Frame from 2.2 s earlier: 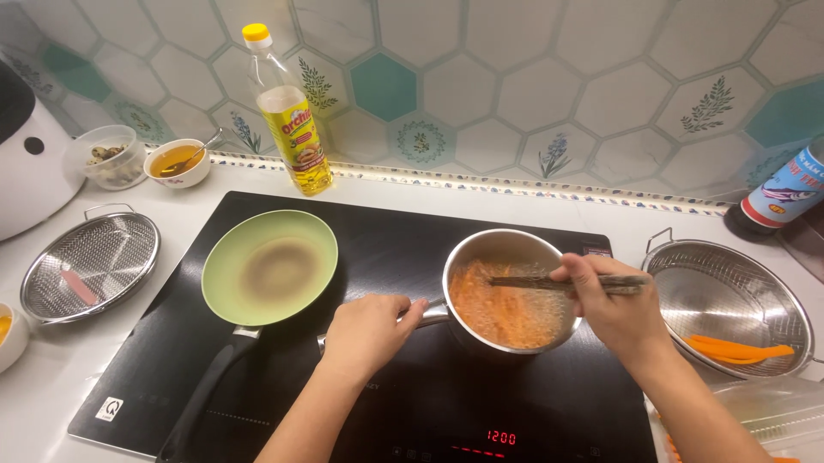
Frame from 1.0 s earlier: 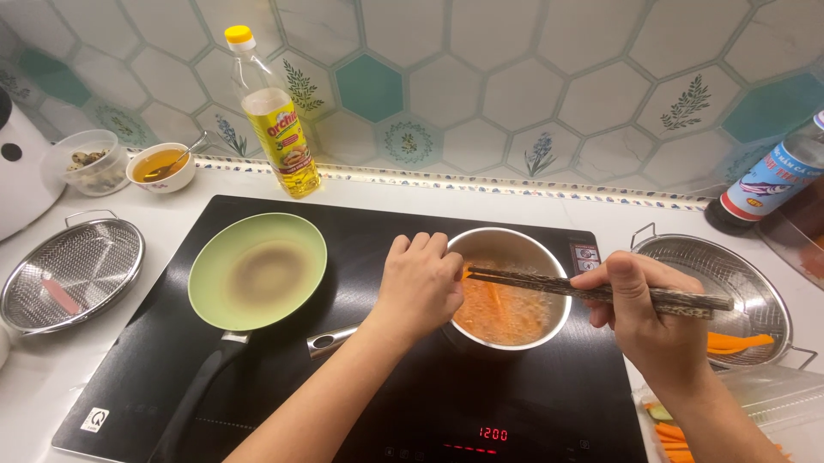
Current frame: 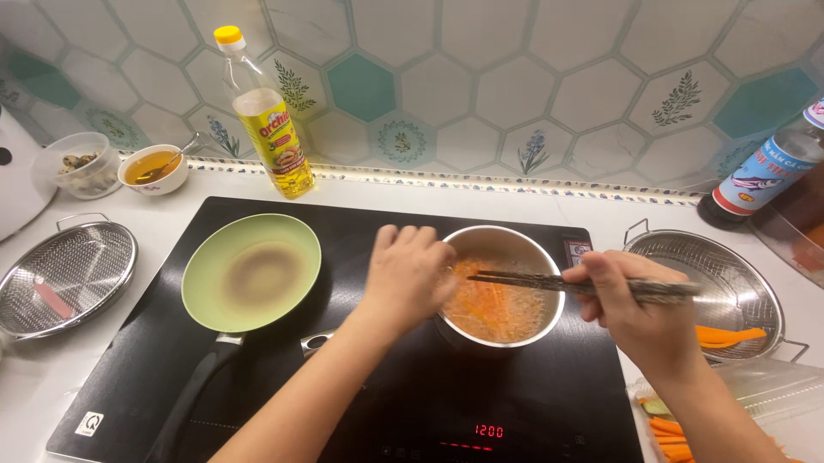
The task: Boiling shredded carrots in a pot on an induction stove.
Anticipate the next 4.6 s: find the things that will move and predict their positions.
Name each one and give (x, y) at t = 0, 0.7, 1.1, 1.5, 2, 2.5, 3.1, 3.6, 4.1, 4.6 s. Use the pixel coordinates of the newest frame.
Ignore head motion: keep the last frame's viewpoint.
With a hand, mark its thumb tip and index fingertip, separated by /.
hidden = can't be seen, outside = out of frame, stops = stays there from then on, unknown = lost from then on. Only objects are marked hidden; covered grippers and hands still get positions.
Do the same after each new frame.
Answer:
pair of dark chopsticks: (582, 284) (582, 287) (563, 298) (585, 286) (564, 298) (593, 284) (538, 310) (562, 298) (591, 281) (533, 318)
shredded carrots: (489, 304) (486, 299) (481, 301) (486, 295) (483, 300) (482, 300) (477, 298) (473, 303) (487, 300) (485, 298)
left hand: (451, 274)/(445, 255) (394, 301)/(371, 323) stops
right hand: (590, 260)/(572, 278) (584, 281)/(575, 277) (567, 291)/(553, 290) (587, 277)/(577, 274) (563, 292)/(553, 288) (620, 257)/(595, 270) (528, 280)/(522, 306) (628, 259)/(590, 289) (635, 249)/(608, 272) (529, 323)/(527, 320)

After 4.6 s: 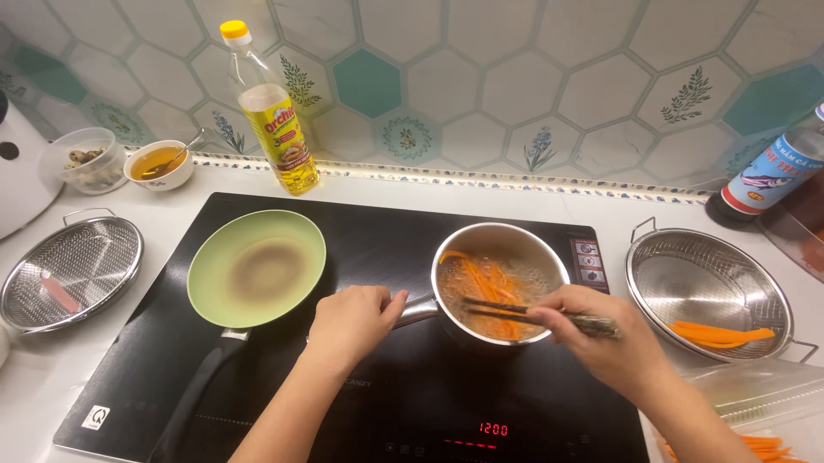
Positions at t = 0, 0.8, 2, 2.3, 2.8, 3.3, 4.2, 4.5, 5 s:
pair of dark chopsticks: (541, 316) (539, 273) (551, 282) (576, 273) (521, 293) (522, 285) (555, 285) (570, 296) (584, 270)
right hand: (537, 321)/(536, 319) (551, 253)/(537, 271) (571, 282)/(553, 285) (594, 272)/(583, 271) (504, 299)/(504, 301) (532, 280)/(523, 284) (558, 277)/(553, 281) (577, 276)/(569, 288) (602, 240)/(587, 255)

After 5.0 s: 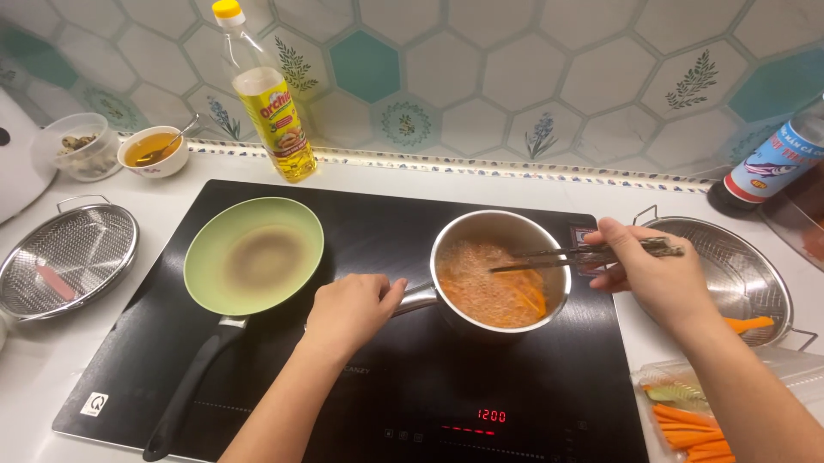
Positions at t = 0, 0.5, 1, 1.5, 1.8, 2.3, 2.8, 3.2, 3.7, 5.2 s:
pair of dark chopsticks: (586, 256) (545, 284) (582, 270) (601, 250) (573, 274) (590, 272) (561, 281) (560, 279) (581, 271) (578, 277)
left hand: (399, 285)/(379, 311) (400, 285)/(381, 311) (400, 286)/(380, 309) (400, 285)/(379, 310) (400, 286)/(379, 312) (401, 285)/(378, 311) (399, 284)/(378, 311) (404, 283)/(381, 312) (416, 272)/(410, 272) (452, 260)/(445, 256)
right hand: (605, 225)/(589, 242) (545, 252)/(550, 284) (648, 217)/(604, 256) (650, 204)/(614, 240) (578, 255)/(567, 267) (590, 242)/(586, 269) (557, 278)/(551, 278) (568, 252)/(555, 283) (622, 241)/(591, 273) (593, 260)/(575, 289)

